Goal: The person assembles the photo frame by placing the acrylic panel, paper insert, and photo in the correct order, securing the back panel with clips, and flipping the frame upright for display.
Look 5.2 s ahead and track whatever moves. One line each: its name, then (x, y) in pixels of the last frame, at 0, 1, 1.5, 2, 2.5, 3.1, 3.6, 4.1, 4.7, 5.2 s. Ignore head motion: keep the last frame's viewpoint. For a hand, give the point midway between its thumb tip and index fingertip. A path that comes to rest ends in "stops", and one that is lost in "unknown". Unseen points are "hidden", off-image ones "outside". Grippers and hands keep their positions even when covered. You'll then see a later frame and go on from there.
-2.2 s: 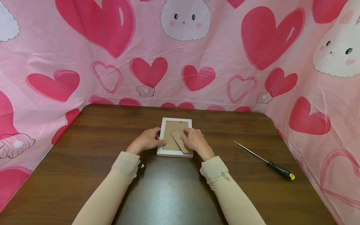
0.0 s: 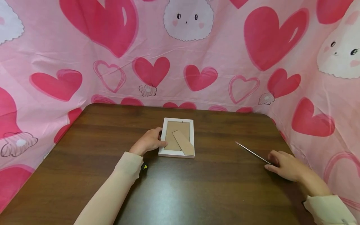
black and yellow screwdriver: (269, 163) (231, 134) (210, 129) (209, 130) (208, 129) (207, 130) (206, 130) (207, 126) (204, 118) (205, 122)
right hand: (268, 165) (231, 138) (211, 132) (211, 132) (209, 134) (207, 131) (208, 134) (208, 129) (207, 120) (209, 127)

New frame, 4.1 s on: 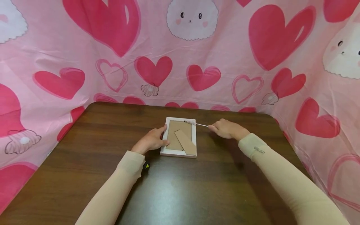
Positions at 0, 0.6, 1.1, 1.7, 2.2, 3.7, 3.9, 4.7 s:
black and yellow screwdriver: (209, 126) (206, 118) (208, 122) (207, 130) (207, 127) (209, 131) (208, 132) (204, 137)
right hand: (210, 129) (210, 120) (212, 127) (211, 134) (210, 131) (211, 136) unknown

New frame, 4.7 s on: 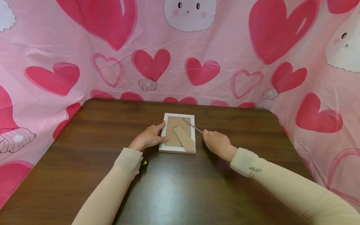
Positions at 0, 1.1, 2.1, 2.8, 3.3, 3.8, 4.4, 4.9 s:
black and yellow screwdriver: (203, 133) (202, 127) (189, 124) (175, 124) (183, 127) (188, 133) (188, 138) (190, 136)
right hand: (209, 139) (205, 130) (193, 126) (179, 122) (189, 130) (192, 137) (188, 143) (190, 140)

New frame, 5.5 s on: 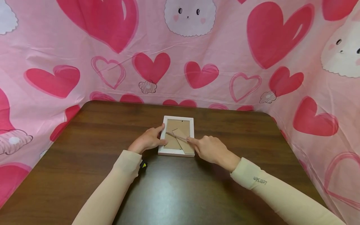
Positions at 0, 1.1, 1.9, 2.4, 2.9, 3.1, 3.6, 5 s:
black and yellow screwdriver: (188, 141) (187, 139) (214, 144) (213, 144) (212, 143) (212, 143) (211, 142) (202, 143)
right hand: (188, 143) (189, 142) (219, 148) (218, 147) (218, 147) (218, 146) (217, 145) (208, 146)

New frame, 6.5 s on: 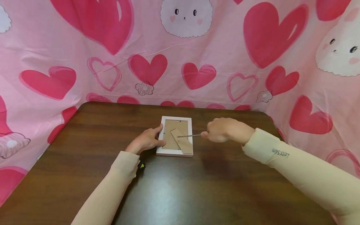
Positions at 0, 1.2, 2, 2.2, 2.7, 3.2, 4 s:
black and yellow screwdriver: (202, 135) (215, 136) (212, 135) (211, 135) (210, 135) (211, 137) (208, 144)
right hand: (207, 138) (221, 141) (218, 139) (218, 140) (217, 139) (218, 141) (205, 147)

